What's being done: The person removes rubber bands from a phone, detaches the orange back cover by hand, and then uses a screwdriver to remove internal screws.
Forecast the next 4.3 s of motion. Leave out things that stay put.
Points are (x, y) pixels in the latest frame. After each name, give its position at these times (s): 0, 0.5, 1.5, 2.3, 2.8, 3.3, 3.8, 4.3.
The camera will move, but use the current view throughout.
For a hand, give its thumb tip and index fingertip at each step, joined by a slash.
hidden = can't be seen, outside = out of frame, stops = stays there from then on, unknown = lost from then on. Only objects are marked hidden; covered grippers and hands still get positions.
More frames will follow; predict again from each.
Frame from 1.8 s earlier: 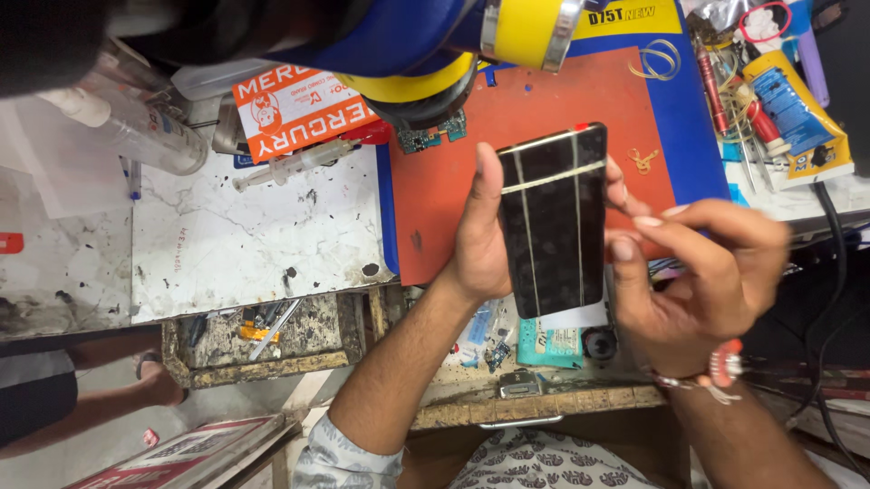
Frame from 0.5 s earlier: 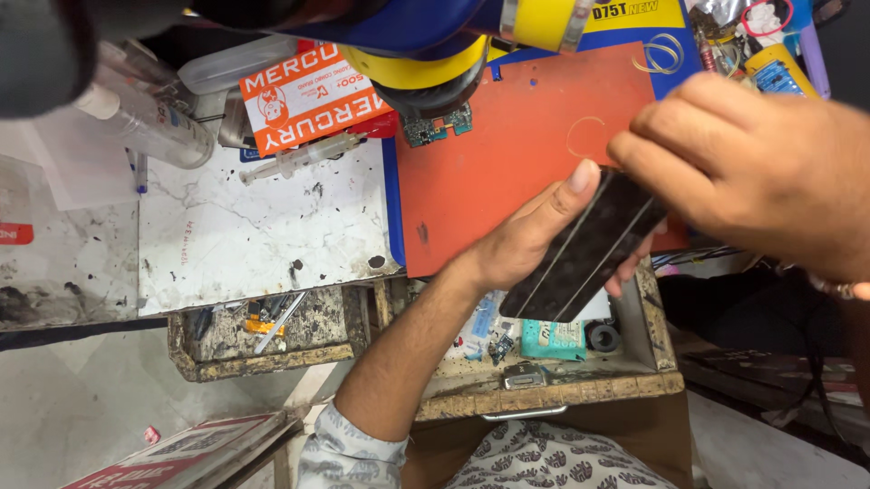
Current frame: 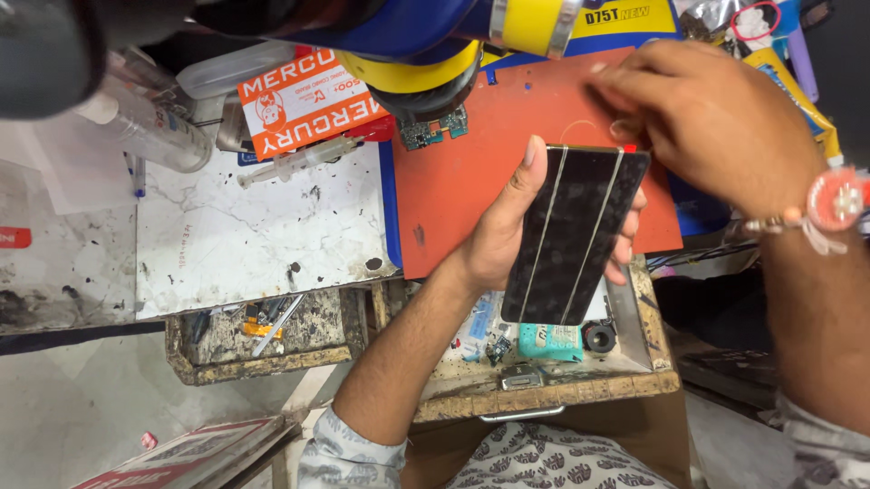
smartphone with black screen: (574, 234) (566, 226) (558, 218) (552, 216) (551, 214) stops
thin yellow rubber band: (591, 234) (587, 224) (581, 217) (575, 213) stops
thin yellow rubber band: (542, 232) (535, 227) (530, 224) (525, 223) stops
left hand: (520, 141)/(627, 203) (498, 142)/(603, 183) (480, 138)/(598, 176) (473, 137)/(593, 182) (469, 133)/(593, 178) stops
right hand: (642, 120)/(608, 82) (637, 232)/(648, 205) (607, 255)/(611, 217) (594, 257)/(605, 216) (591, 259)/(604, 216) (588, 263)/(601, 213) stops

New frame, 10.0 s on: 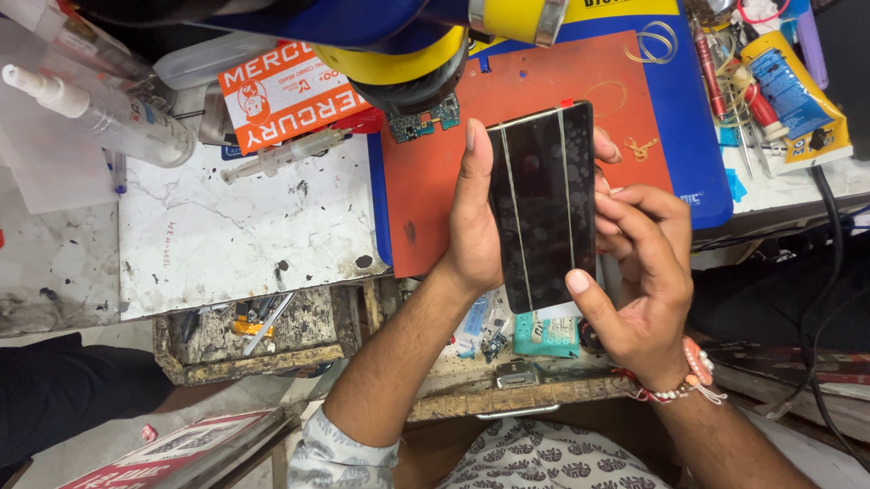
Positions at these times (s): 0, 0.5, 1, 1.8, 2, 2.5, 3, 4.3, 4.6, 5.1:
smartphone with black screen: (541, 206) (541, 206) (540, 206) (538, 212) (533, 221) (494, 262) (463, 295) (449, 253) (445, 249) (491, 244)
thin yellow rubber band: (567, 205) (567, 204) (565, 205) (562, 206) (555, 205) (507, 227) (474, 256) (549, 131) stops
thin yellow rubber band: (517, 217) (516, 216) (515, 217) (511, 223) (513, 240) (486, 297) (455, 322) (446, 275) (441, 276) (404, 225)
left hand: (457, 123)/(595, 162) (457, 122)/(594, 161) (455, 123)/(593, 161) (453, 130)/(594, 150) (482, 165)/(585, 158) (493, 253)/(505, 191) (441, 289)/(447, 234) (426, 240)/(414, 171) (422, 245)/(404, 175) (463, 225)/(470, 151)
right hand: (572, 269)/(604, 199) (571, 270)/(602, 199) (567, 272)/(602, 198) (572, 275)/(621, 203) (574, 275)/(589, 252) (566, 281)/(579, 267) (575, 292)/(562, 268) (511, 337)/(526, 296) (511, 311)/(532, 301) (549, 272)/(585, 215)

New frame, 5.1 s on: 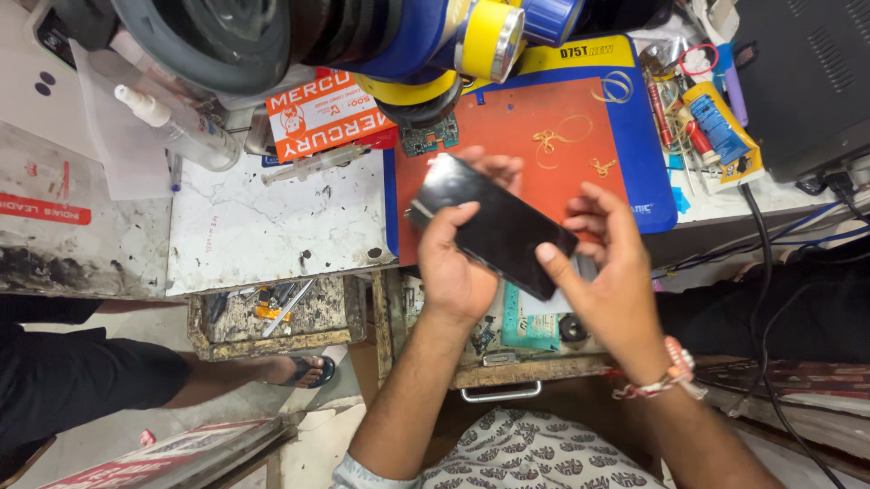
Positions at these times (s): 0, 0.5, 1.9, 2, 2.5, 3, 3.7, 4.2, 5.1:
smartphone with black screen: (495, 225) (579, 244) (491, 269) (491, 270) (491, 263) (521, 232) (520, 225) (521, 220) (525, 220)
orange phone back cover: hidden hidden (491, 269) (491, 270) (491, 261) (525, 227) (523, 221) (523, 216) (532, 216)
thin yellow rubber band: (423, 209) (487, 194) (499, 168) stops
left hand: (473, 206)/(479, 149) (479, 149)/(494, 117) (521, 268)/(501, 209) (519, 266)/(499, 209) (508, 251)/(491, 205) (566, 263)/(511, 185) (559, 249)/(509, 202) stops
right hand: (543, 250)/(571, 203) (612, 269)/(608, 236) (580, 268)/(569, 271) (578, 270)/(568, 273) (579, 280)/(571, 253) (596, 272)/(589, 256) (575, 273)/(575, 255) (590, 276)/(601, 259) (600, 280)/(595, 249)

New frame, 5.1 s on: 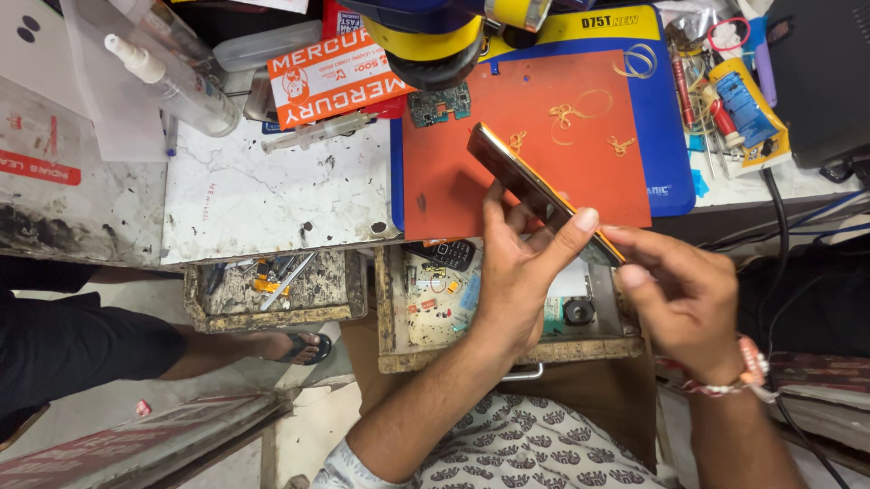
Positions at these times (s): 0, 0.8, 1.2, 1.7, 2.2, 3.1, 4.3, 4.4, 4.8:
smartphone with black screen: (544, 194) (551, 186) (554, 186) (548, 191) (551, 195) (490, 223) (531, 169) stops
orange phone back cover: (552, 190) (566, 177) (570, 177) (568, 185) (570, 177) (646, 40) (639, 56) stops
left hand: (584, 222)/(522, 170) (601, 217)/(525, 162) (604, 219)/(525, 162) (598, 222)/(527, 164) (593, 222)/(531, 168) (507, 266)/(503, 162) (559, 252)/(543, 227) (560, 252)/(544, 228) (560, 253)/(540, 220)
right hand: (620, 261)/(616, 228) (640, 254)/(623, 222) (642, 258)/(617, 211) (642, 252)/(615, 194) (660, 230)/(634, 181) (733, 30)/(725, 6) (586, 212)/(577, 190) stops

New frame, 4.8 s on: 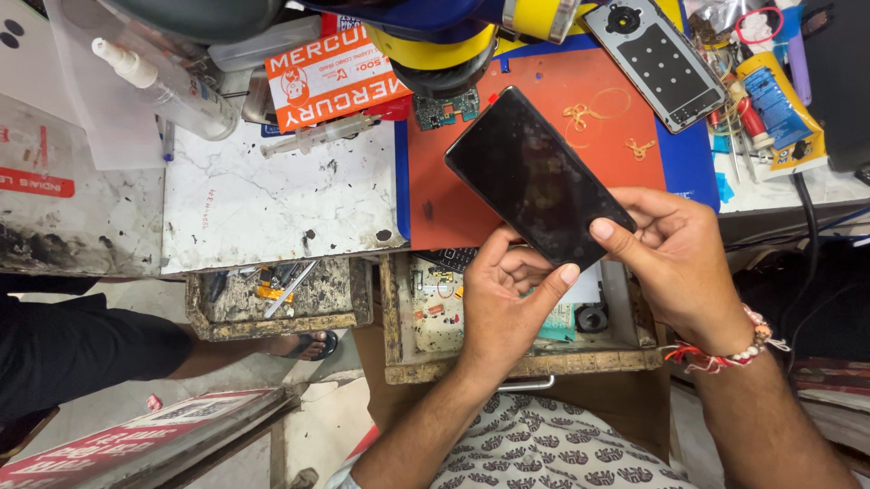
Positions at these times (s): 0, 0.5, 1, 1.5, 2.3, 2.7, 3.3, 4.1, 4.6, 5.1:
smartphone with black screen: (541, 181) (522, 190) (516, 194) (524, 185) (530, 169) (544, 152) (539, 156) (541, 156) (553, 151) (536, 162)
orange phone back cover: (654, 60) (654, 60) (654, 60) (654, 60) (662, 20) (632, 37) (645, 36) stops
red and white screwdriver: (750, 120) (750, 120) (750, 120) (750, 120) (750, 120) (750, 120) (750, 120) (783, 112) (651, 126) (637, 133)
left hand: (571, 268)/(550, 232) (574, 290)/(533, 214) (477, 287)/(464, 264) (457, 258)/(428, 236) (517, 213)/(510, 104) (527, 191)/(517, 89) (475, 134)/(471, 93) (460, 127)/(459, 111) (544, 183)/(537, 154) (595, 206)/(589, 176)
right hand: (598, 227)/(588, 199) (612, 217)/(601, 185) (591, 239)/(562, 197) (660, 146)/(669, 102) (681, 73)/outside (630, 87)/(620, 31) (760, 126)/(788, 118) (735, 112)/(805, 53) (628, 151)/(717, 62) (618, 157)/(703, 79)

